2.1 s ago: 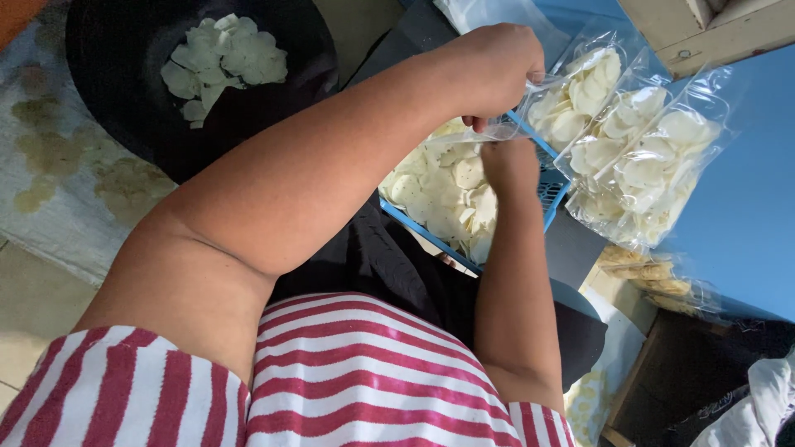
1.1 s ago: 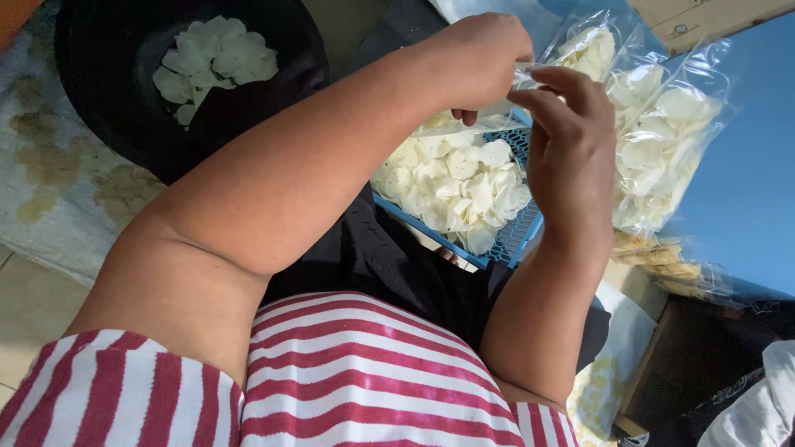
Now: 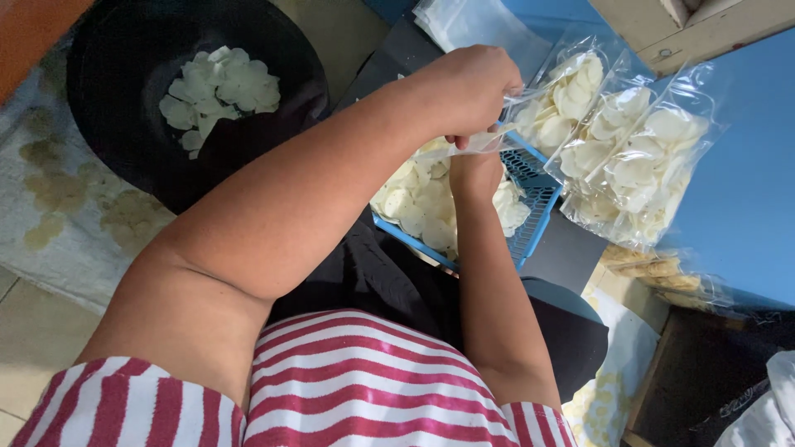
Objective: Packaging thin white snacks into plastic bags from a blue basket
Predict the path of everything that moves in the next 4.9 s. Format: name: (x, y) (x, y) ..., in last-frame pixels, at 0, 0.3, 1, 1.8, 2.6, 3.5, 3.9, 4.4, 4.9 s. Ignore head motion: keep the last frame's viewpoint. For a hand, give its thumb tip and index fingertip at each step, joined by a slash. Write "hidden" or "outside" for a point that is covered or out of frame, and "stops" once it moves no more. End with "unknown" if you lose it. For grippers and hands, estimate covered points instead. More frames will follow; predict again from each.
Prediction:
clear plastic bag partly filled with chips: (457, 144) (465, 140) (480, 147) (518, 149) (558, 145) (604, 126) (593, 117) (576, 106) (586, 124)
left hand: (482, 116)/(510, 98) (475, 111)/(511, 103) (486, 109)/(526, 88) (508, 112)/(552, 99) (501, 214)/(562, 94) (583, 169)/(633, 91) (592, 97)/(607, 75) (566, 91)/(546, 116) (594, 94)/(622, 51)
right hand: (461, 130)/(475, 125) (507, 131)/(510, 120) (566, 140)/(558, 126) (495, 180)/(523, 131) (579, 181)/(575, 164) (720, 173)/(691, 95) (644, 148)/(632, 149) (609, 162)/(611, 141) (646, 142)/(638, 137)

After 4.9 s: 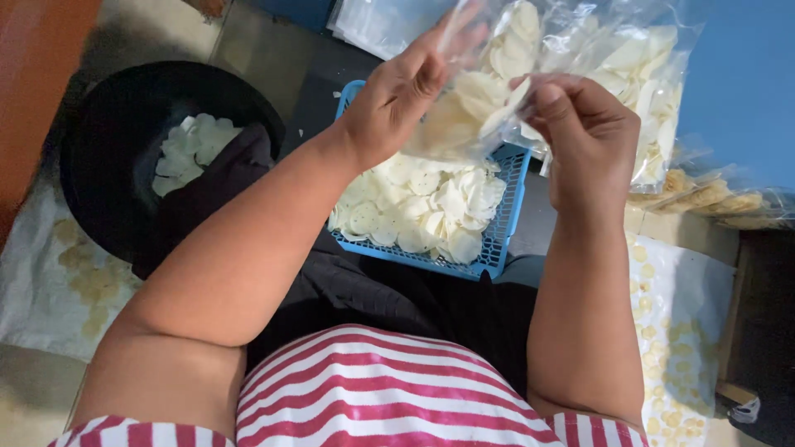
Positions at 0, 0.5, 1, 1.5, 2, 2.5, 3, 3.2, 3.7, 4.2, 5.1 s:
clear plastic bag partly filled with chips: (470, 97) (465, 82) (472, 176) (447, 149) (462, 109) (432, 139) (404, 177) (412, 176) (440, 189) stops
left hand: (440, 75)/(473, 17) (437, 65)/(467, 46) (444, 141)/(460, 135) (381, 7)/(395, 1) (417, 47)/(427, 49) (368, 100)/(378, 97) (332, 141)/(353, 137) (331, 142)/(360, 142) (380, 194)/(389, 164) (395, 193)/(392, 165) (402, 218)/(400, 161)
right hand: (541, 92)/(534, 89) (595, 77)/(599, 57) (503, 208)/(467, 171) (509, 186)/(473, 137) (548, 158)/(517, 119) (521, 181)/(488, 170) (452, 215)/(421, 198) (486, 203)/(470, 216) (504, 211)/(459, 188) (518, 210)/(476, 185) (501, 223)/(455, 169)

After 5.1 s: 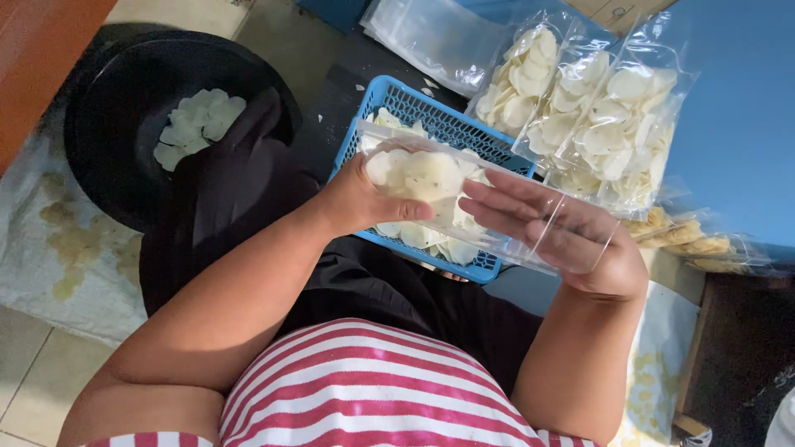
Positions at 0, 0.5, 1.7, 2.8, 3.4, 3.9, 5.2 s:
clear plastic bag partly filled with chips: (475, 199) (476, 201) (461, 187) (457, 171) (469, 149) (468, 130) (480, 144)
left hand: (425, 219)/(429, 162) (426, 218)/(430, 165) (421, 200)/(422, 156) (474, 184)/(515, 90) (438, 133)/(456, 121) (442, 101)/(456, 93) (480, 109)/(482, 100)
right hand: (534, 238)/(495, 178) (524, 243)/(489, 188) (521, 220)/(487, 174) (525, 214)/(503, 209) (542, 181)/(514, 159) (486, 182)/(489, 161) (541, 133)/(540, 114)

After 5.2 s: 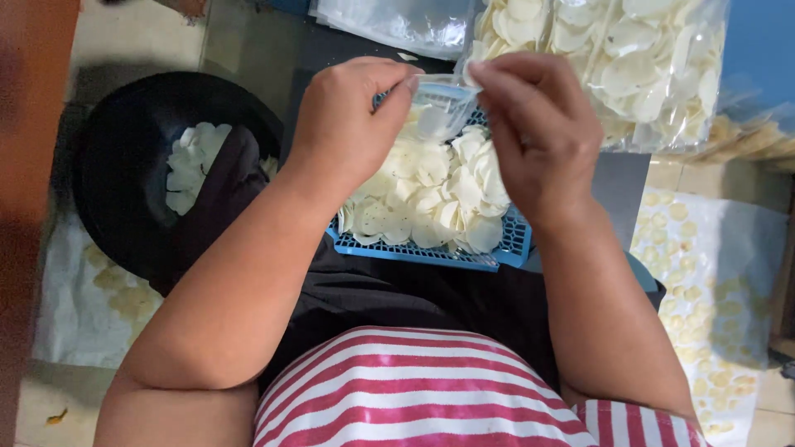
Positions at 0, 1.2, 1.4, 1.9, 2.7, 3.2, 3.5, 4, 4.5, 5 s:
thin white speckled chip: hidden (480, 147) (486, 136) (494, 122) (508, 98) (516, 106) (525, 93) (548, 85) (533, 100) hidden
right hand: (486, 91)/(472, 72) (500, 146)/(500, 146) (512, 133)/(511, 134) (518, 124)/(519, 119) (533, 103)/(533, 104) (546, 103)/(540, 101) (555, 97)/(555, 91) (566, 89)/(570, 56) (560, 93)/(571, 91) (505, 101)/(512, 94)

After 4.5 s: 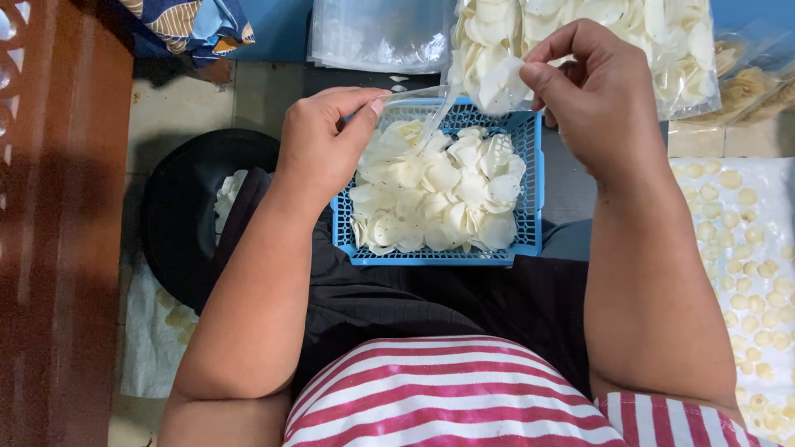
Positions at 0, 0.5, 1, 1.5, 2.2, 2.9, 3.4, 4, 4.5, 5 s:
clear plastic bag partly filled with chips: (405, 130) (409, 132) (403, 126) (400, 126) (395, 128) (389, 116) (399, 123) (383, 136) (393, 121) (394, 129)
left hand: (375, 108)/(384, 94) (382, 109)/(389, 94) (373, 104)/(383, 89) (373, 102)/(382, 88) (366, 88)/(372, 72) (334, 79)/(349, 67) (358, 92)/(370, 77) (354, 98)/(369, 77) (337, 90)/(355, 72) (343, 96)/(363, 81)
right hand: (527, 71)/(536, 67) (455, 94)/(454, 87) (473, 130)/(472, 131) (450, 165)/(446, 159) (455, 63)/(462, 54) (455, 58)/(454, 58) (463, 86)/(436, 36) (425, 133)/(423, 144) (481, 74)/(466, 71) (457, 141)/(465, 138)

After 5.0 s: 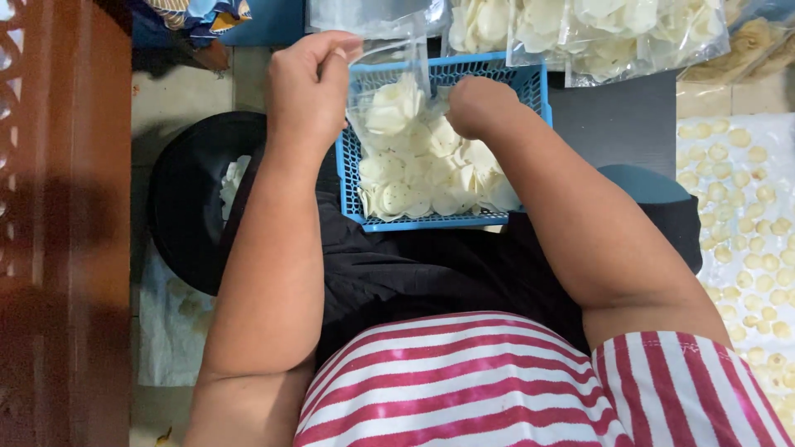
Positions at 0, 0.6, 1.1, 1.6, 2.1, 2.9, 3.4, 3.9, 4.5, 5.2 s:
clear plastic bag partly filled with chips: (389, 93) (393, 94) (397, 104) (399, 95) (403, 95) (391, 103) (394, 117) (407, 104) (407, 97) (396, 90)
thin white chip: hidden (438, 5) (391, 58) hidden hidden hidden hidden hidden hidden hidden
left hand: (335, 59)/(355, 44) (357, 60)/(372, 42) (375, 66)/(387, 46) (366, 62)/(376, 42) (372, 74)/(383, 55) (357, 71)/(368, 56) (374, 76)/(383, 93) (380, 72)/(386, 83) (381, 74)/(389, 76) (361, 59)/(369, 48)
right hand: (457, 114)/(465, 111) (471, 6)/outside (409, 72)/(415, 74) (465, 11)/(459, 19) (489, 106)/(488, 111) (431, 52)/(409, 53) (383, 94)/(409, 99) (439, 129)/(422, 106) (432, 130)/(420, 109) (460, 121)/(470, 125)

